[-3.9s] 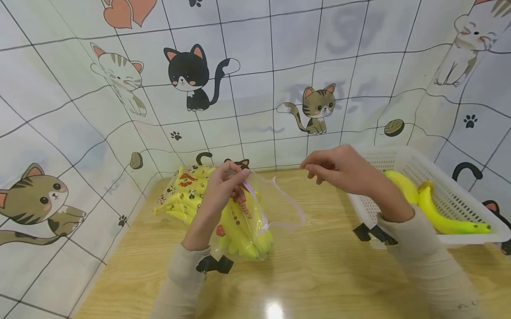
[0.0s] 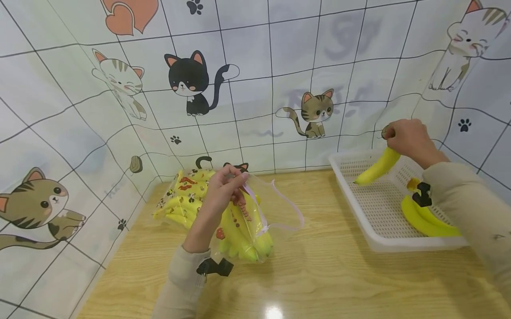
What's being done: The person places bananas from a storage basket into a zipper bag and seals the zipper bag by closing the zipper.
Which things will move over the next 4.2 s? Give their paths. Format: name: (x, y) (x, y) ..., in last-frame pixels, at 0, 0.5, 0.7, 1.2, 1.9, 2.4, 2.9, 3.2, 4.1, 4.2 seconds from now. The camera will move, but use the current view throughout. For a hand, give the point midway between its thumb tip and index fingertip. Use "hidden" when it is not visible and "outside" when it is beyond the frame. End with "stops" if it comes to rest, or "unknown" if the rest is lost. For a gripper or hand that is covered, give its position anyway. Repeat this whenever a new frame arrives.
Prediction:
single yellow banana: (381, 167) (359, 139) (341, 139) (295, 166) (272, 204) (268, 215) (268, 225) (270, 231) (268, 214) (268, 214)
right hand: (393, 137) (382, 106) (365, 104) (317, 134) (274, 178) (259, 190) (255, 193) (252, 192) (274, 190) (285, 181)

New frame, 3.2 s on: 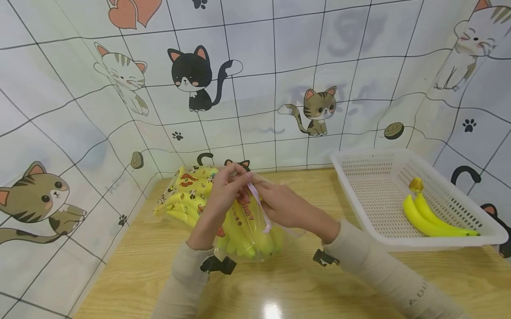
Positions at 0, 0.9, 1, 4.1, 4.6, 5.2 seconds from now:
single yellow banana: (273, 228) (270, 211) stops
pair of joined yellow bananas: (428, 220) (428, 220) (428, 220) hidden (413, 215) (413, 213)
right hand: (255, 189) (277, 187) (288, 178) unknown

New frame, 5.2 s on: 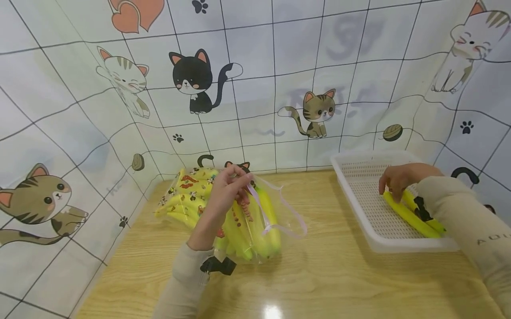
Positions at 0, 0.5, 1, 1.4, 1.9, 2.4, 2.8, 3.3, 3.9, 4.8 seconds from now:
pair of joined yellow bananas: (412, 214) (408, 211) (399, 201) (381, 181) (361, 164) (329, 160) (309, 165) (286, 165) (278, 156) (266, 154)
right hand: (392, 198) (389, 188) (386, 175) (374, 150) (355, 128) (332, 118) (310, 119) (285, 124) (277, 107) (269, 97)

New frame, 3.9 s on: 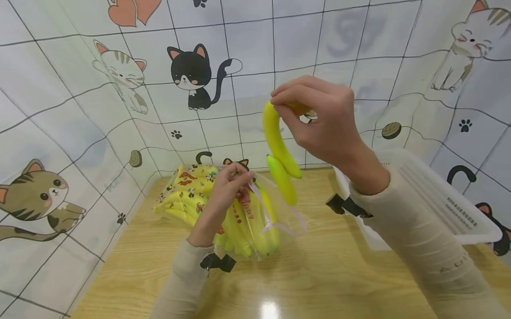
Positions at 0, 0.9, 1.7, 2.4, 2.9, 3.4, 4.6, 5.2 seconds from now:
clear printed zipper bag: (253, 221) (252, 220) (252, 221) (253, 220) (254, 219) (254, 222) (245, 219) (239, 216)
pair of joined yellow bananas: (279, 153) (266, 151) (267, 170) (288, 208) (286, 217) (282, 218) (270, 205) (260, 196)
left hand: (254, 176) (253, 176) (254, 175) (255, 176) (260, 178) (261, 179) (249, 173) (239, 169)
right hand: (278, 104) (270, 93) (276, 130) (275, 179) (268, 190) (271, 196) (294, 221) (282, 217)

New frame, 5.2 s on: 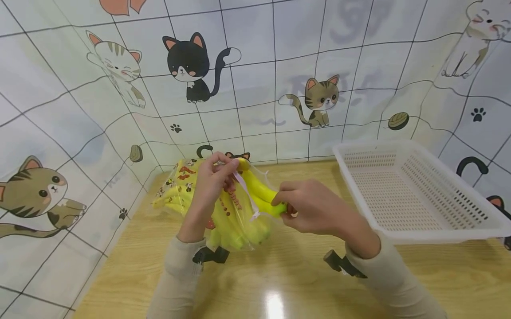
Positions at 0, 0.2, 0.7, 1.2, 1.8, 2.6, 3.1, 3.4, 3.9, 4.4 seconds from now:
clear printed zipper bag: (239, 213) (238, 212) (240, 214) (240, 216) (241, 214) (257, 212) (266, 214) (268, 212) (277, 199) (291, 204)
pair of joined yellow bananas: (260, 192) (257, 194) (258, 200) (254, 199) (255, 202) (269, 195) (277, 187) (278, 187) (277, 178) (291, 180)
left hand: (239, 164) (239, 164) (246, 165) (250, 169) (251, 168) (239, 158) (251, 164) (253, 165) (252, 165) (286, 172)
right hand: (283, 213) (282, 216) (275, 215) (267, 221) (270, 229) (293, 197) (294, 185) (297, 179) (306, 157) (307, 162)

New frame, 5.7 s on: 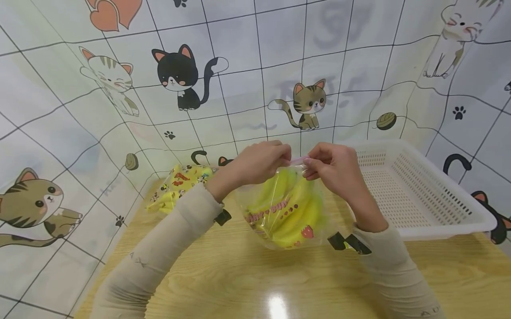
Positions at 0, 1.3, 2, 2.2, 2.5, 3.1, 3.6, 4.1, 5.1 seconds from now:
clear printed zipper bag: (285, 206) (286, 212) (290, 221) (291, 221) (293, 220) (292, 219) (292, 220) (293, 220) (301, 216)
pair of joined yellow bananas: (283, 188) (283, 193) (290, 200) (291, 199) (292, 198) (291, 197) (292, 201) (294, 201) (304, 198)
left hand: (292, 164) (282, 171) (292, 174) (294, 176) (292, 177) (285, 169) (279, 190) (274, 189) (293, 193)
right hand: (307, 162) (301, 166) (295, 174) (300, 172) (301, 170) (298, 171) (295, 173) (292, 176) (300, 166)

